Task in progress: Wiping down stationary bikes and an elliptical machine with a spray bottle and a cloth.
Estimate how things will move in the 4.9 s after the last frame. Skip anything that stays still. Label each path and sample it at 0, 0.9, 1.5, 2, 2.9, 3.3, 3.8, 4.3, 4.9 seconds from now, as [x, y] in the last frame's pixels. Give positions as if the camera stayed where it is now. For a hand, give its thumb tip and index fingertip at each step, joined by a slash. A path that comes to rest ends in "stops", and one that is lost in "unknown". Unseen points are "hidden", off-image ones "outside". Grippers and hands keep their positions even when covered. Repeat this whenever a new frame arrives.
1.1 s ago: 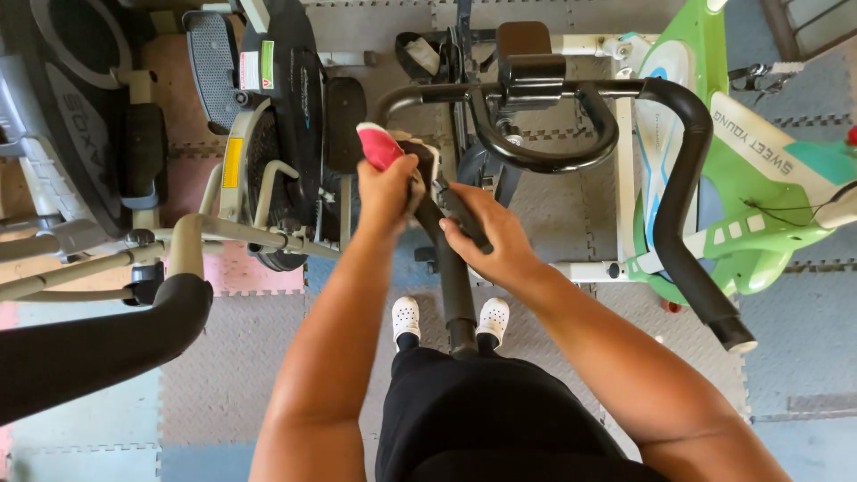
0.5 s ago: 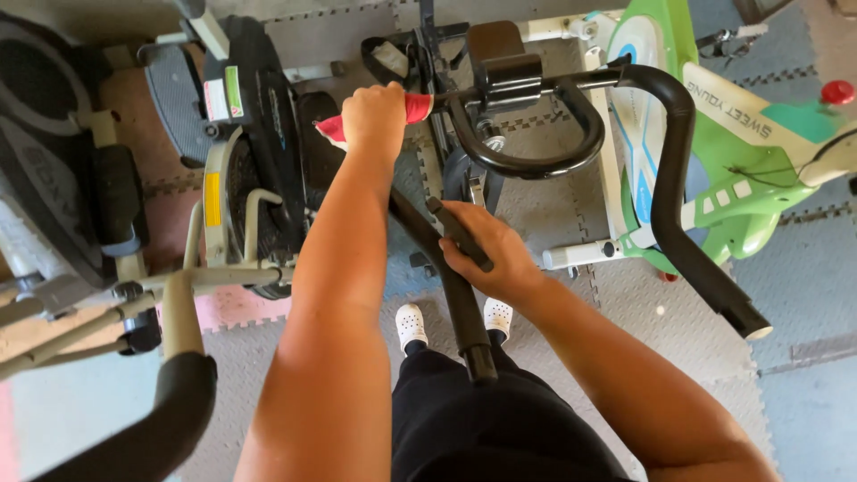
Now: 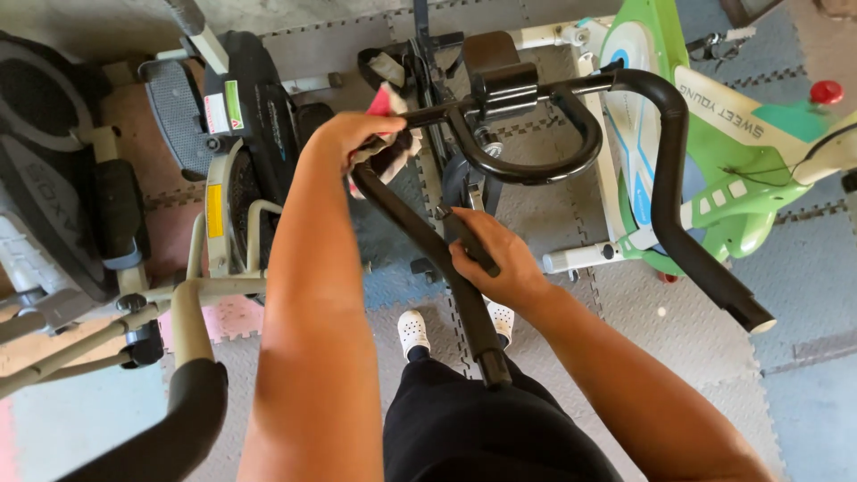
red and white cloth: [386, 139] [415, 198] [399, 196] [413, 203] [438, 233] [406, 183] [435, 213] [453, 202] [382, 119]
white spray bottle with black trigger head: [474, 249] [522, 268] [549, 289] [540, 275] [530, 263] [540, 257] [555, 257] [573, 247] [549, 260]
left hand: [401, 131]/[390, 142] [415, 189]/[427, 199] [392, 183]/[407, 184] [417, 194]/[422, 202] [439, 221]/[457, 223] [417, 172]/[417, 175] [418, 211]/[436, 195] [467, 195]/[462, 193] [396, 141]/[366, 134]
right hand: [452, 251]/[454, 211] [502, 271]/[485, 237] [532, 292]/[511, 262] [527, 276]/[502, 241] [524, 252]/[510, 210] [530, 257]/[504, 220] [546, 258]/[519, 224] [558, 246]/[531, 220] [537, 263]/[512, 234]

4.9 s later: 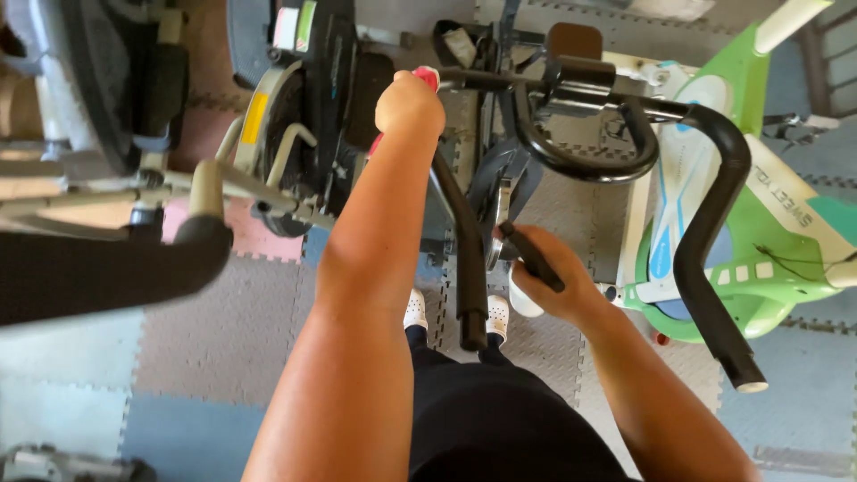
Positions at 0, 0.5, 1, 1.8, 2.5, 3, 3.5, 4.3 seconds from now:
red and white cloth: [423, 80] [453, 113] [434, 109] [462, 203] [429, 214] [448, 168] [446, 237] [395, 246]
white spray bottle with black trigger head: [529, 270] [529, 294] [516, 294] [557, 276] [564, 278] [559, 283] [566, 322] [577, 363]
left hand: [430, 107]/[402, 90] [442, 122]/[440, 105] [438, 103]/[445, 110] [461, 187]/[476, 203] [455, 239]/[460, 176] [466, 178]/[443, 172] [420, 240]/[442, 225] [501, 196]/[484, 194]
right hand: [517, 270]/[503, 233] [516, 296]/[519, 258] [501, 290]/[488, 247] [542, 277]/[520, 239] [550, 290]/[530, 247] [545, 283]/[524, 247] [554, 323]/[526, 282] [564, 356]/[543, 319]

